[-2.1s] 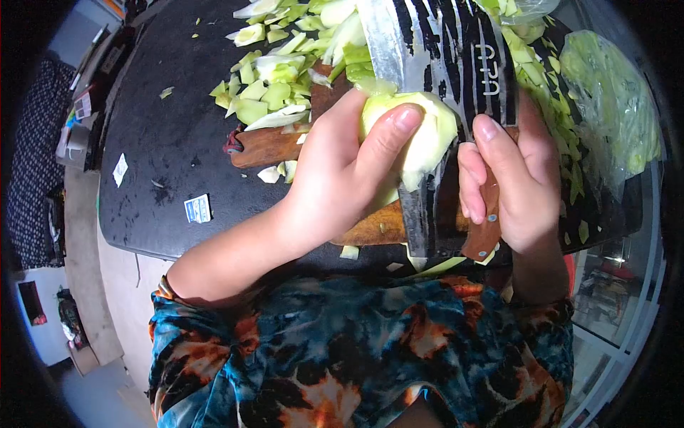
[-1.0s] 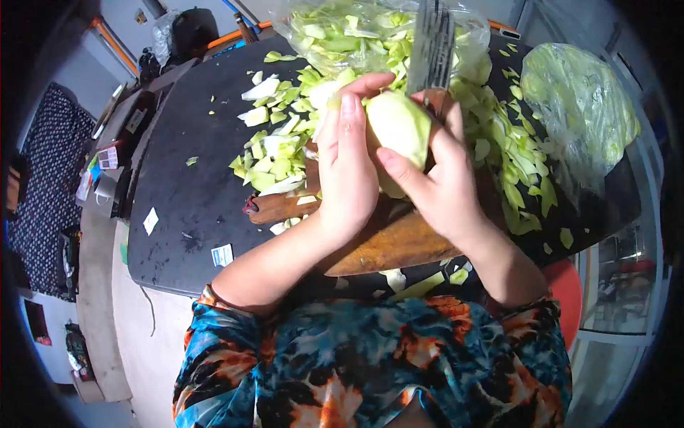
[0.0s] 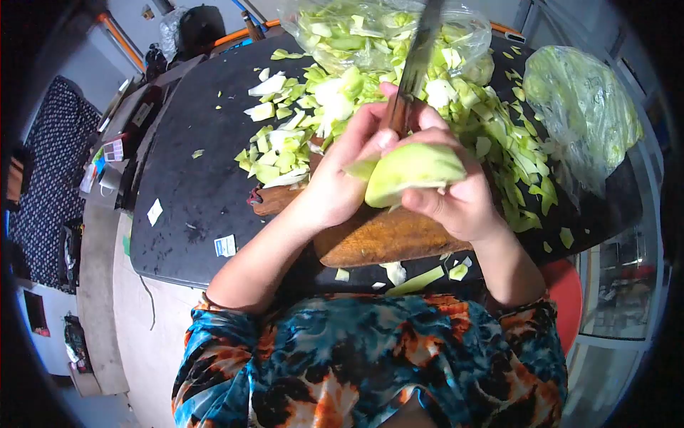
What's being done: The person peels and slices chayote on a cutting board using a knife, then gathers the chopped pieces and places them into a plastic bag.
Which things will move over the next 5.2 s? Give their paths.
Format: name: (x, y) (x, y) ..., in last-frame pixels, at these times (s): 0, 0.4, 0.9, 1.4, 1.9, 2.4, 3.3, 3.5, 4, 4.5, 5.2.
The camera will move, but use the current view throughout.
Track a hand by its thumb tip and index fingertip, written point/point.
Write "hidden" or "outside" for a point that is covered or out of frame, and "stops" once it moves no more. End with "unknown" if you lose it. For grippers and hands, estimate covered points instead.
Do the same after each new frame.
striped cleaver with wooden handle: (415, 70) (344, 75) (383, 99) (397, 117) (400, 119) (406, 119) (418, 116) (418, 116) (421, 116) (414, 153) (279, 94)
peeled chayote half: (415, 173) (450, 136) (451, 142) (428, 157) (437, 161) (443, 158) (451, 154) (448, 156) (442, 153) (450, 142) (430, 145)
left hand: (390, 130)/(398, 107) (283, 105)/(309, 103) (311, 135)/(326, 133) (350, 138)/(347, 134) (368, 131)/(361, 106) (371, 132)/(363, 117) (386, 127)/(383, 113) (388, 132)/(386, 117) (401, 143)/(404, 147) (381, 133)/(398, 140) (256, 94)/(259, 89)
right hand: (398, 199)/(390, 154) (434, 139)/(434, 107) (420, 152)/(423, 122) (410, 152)/(404, 145) (419, 133)/(411, 147) (419, 135)/(413, 139) (427, 132)/(423, 134) (429, 131)/(423, 130) (437, 117)/(422, 124) (477, 112)/(411, 124) (459, 108)/(418, 100)

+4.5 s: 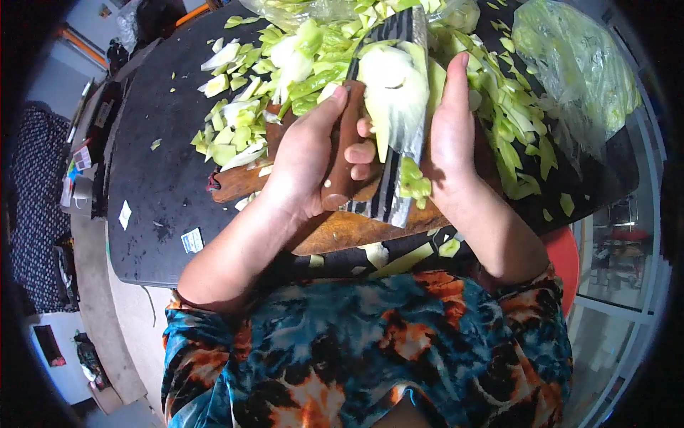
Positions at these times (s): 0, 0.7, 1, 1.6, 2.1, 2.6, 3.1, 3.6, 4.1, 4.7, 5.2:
striped cleaver with wooden handle: (387, 112) (213, 63) (264, 50) (309, 67) (295, 78) (295, 82) (255, 45) (343, 63) (338, 77) (349, 80) (351, 92)
peeled chayote half: (433, 96) (406, 102) (434, 90) (444, 78) (447, 93) (440, 113) (438, 101) (431, 95) (444, 96) (454, 98) (437, 110)
left hand: (341, 91)/(364, 98) (185, 71)/(190, 65) (205, 72)/(226, 69) (236, 97)/(244, 78) (197, 111)/(206, 67) (189, 117)/(205, 68) (175, 77)/(192, 58) (272, 75)/(291, 78) (268, 102)/(286, 92) (266, 123)/(274, 93) (271, 129)/(276, 106)
right hand: (468, 58)/(380, 76) (444, 53)/(387, 45) (486, 40)/(419, 33) (493, 25)/(426, 28) (483, 26)/(414, 44) (494, 34)/(400, 62) (474, 25)/(396, 70) (481, 40)/(431, 37) (502, 46)/(432, 47) (418, 84)/(421, 81) (391, 111)/(396, 105)

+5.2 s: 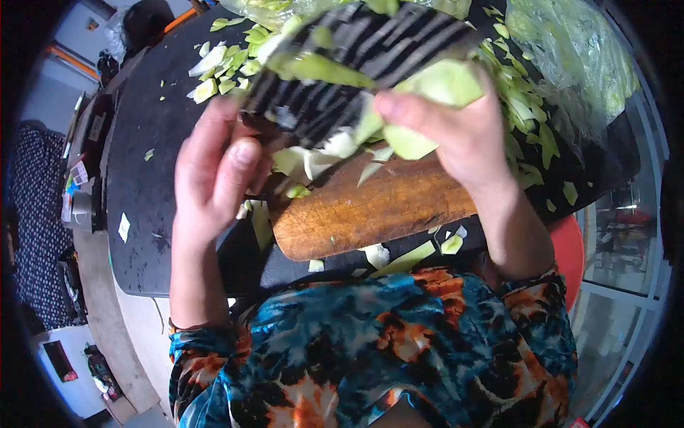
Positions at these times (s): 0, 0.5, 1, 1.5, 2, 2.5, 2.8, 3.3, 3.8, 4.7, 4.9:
striped cleaver with wooden handle: (337, 91) (350, 81) (357, 84) (350, 88) (261, 76) (333, 211) (374, 111) (393, 112) (313, 95) (314, 132) (305, 144)
peeled chayote half: (431, 105) (429, 109) (433, 113) (415, 107) (420, 82) (276, 109) (192, 122) (207, 125) (213, 142) (229, 164) (237, 167)
left hand: (253, 138)/(259, 112) (256, 108)/(263, 87) (295, 108)/(293, 89) (297, 95)/(309, 98) (215, 77)/(236, 73) (308, 154)/(286, 87) (219, 140)/(216, 98) (233, 140)/(221, 95) (154, 126)/(228, 98) (163, 137)/(210, 103) (176, 138)/(225, 105)
right hand: (380, 110)/(386, 102) (376, 106)/(381, 95) (393, 69)/(386, 71) (399, 41)/(392, 78) (465, 5)/(390, 33) (326, 8)/(250, 56) (345, 102)/(371, 53) (401, 117)/(404, 88) (323, 106)/(322, 58) (315, 141)/(330, 155) (296, 154)/(312, 167)

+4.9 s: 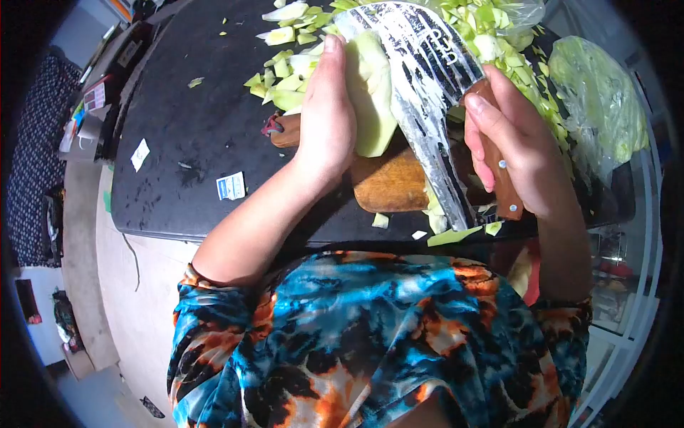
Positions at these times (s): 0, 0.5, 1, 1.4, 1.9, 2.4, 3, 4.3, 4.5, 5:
striped cleaver with wooden handle: (433, 98) (431, 103) (437, 105) (425, 115) (408, 118) (505, 51) (455, 21) (449, 59) (438, 58) (427, 78)
peeled chayote half: (369, 94) (359, 89) (360, 87) (359, 91) (351, 83) (338, 60) (484, 88) (525, 94) (530, 97) (530, 99)
left hand: (325, 40)/(371, 39) (310, 33)/(369, 34) (328, 34)/(382, 40) (323, 39)/(375, 42) (308, 46)/(356, 41) (293, 8)/(360, 11) (432, 72)/(447, 74) (437, 69)/(428, 73) (437, 66)/(421, 69) (422, 80)/(412, 86)
right hand: (477, 94)/(470, 110) (474, 80)/(468, 105) (477, 81)/(467, 101) (476, 87)/(457, 117) (454, 89)/(435, 124) (555, 57)/(545, 17) (488, 76)/(455, 53) (550, 73)/(505, 63) (561, 82)/(514, 67) (562, 81)/(513, 66)

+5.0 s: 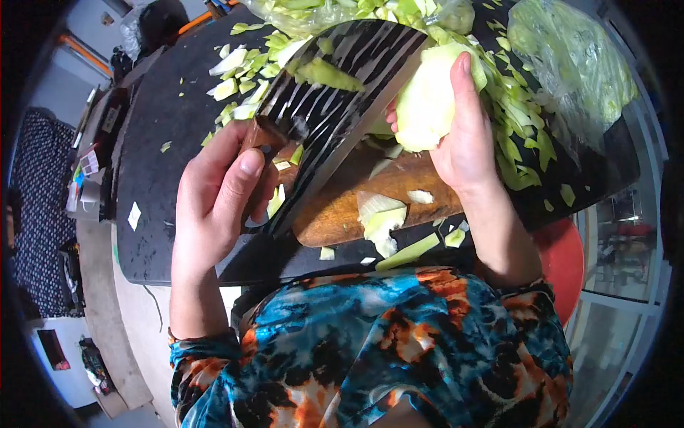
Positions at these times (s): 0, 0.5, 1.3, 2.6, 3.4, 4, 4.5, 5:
striped cleaver with wooden handle: (321, 112) (329, 95) (352, 113) (279, 88) (232, 73) (224, 87) (232, 84) outside
peeled chayote half: (433, 96) (423, 100) (428, 92) (570, 119) hidden hidden hidden hidden
peeled chayote half: (368, 114) (368, 114) (368, 114) (368, 114) (368, 114) (359, 106) (352, 55) (361, 74)
left hand: (257, 147)/(275, 144) (264, 107)/(267, 110) (306, 119)/(326, 133) (231, 88)/(248, 82) (156, 92)/(194, 57) (178, 104)/(205, 96) (185, 97)/(215, 87) (309, 53)/(298, 14)
right hand: (467, 57)/(407, 64) (440, 60)/(397, 75) (459, 60)/(410, 55) (603, 108)/(569, 88) (403, 284)/(390, 246) (365, 114)/(378, 81) (368, 71)/(367, 48) (382, 75)/(366, 59)

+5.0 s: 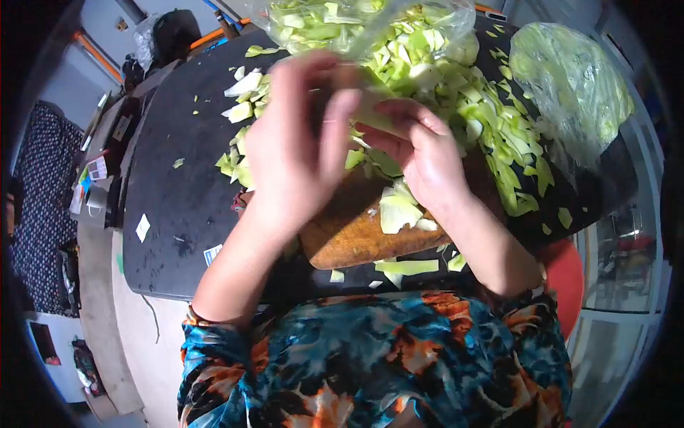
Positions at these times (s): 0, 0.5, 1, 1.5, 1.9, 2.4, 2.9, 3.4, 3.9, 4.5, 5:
striped cleaver with wooden handle: (366, 45) (423, 76) (391, 112) (457, 40) (295, 175) (320, 130) (343, 77) (299, 186) (300, 200) (341, 101) (409, 73)
peeled chayote half: (376, 110) (398, 91) (374, 133) (301, 123) (285, 99) (303, 181) (301, 115) (300, 115) (309, 120) (286, 125) (304, 124)
left hand: (337, 95)/(329, 57) (414, 128)/(417, 98) (292, 94)/(282, 78) (295, 105)/(295, 88) (291, 110)/(292, 91) (309, 128)/(308, 100) (326, 126)/(303, 100) (325, 136)/(297, 85) (337, 129)/(303, 83) (314, 142)/(281, 92) (297, 108)/(308, 101)
right hand: (396, 113)/(382, 97) (448, 93)/(416, 82) (395, 115)/(373, 114) (402, 102)/(409, 71) (345, 232)/(372, 158) (350, 174)/(393, 145) (369, 148)/(380, 122) (324, 240)/(345, 204) (331, 250)/(341, 209) (346, 168)/(371, 144) (436, 57)/(424, 72)

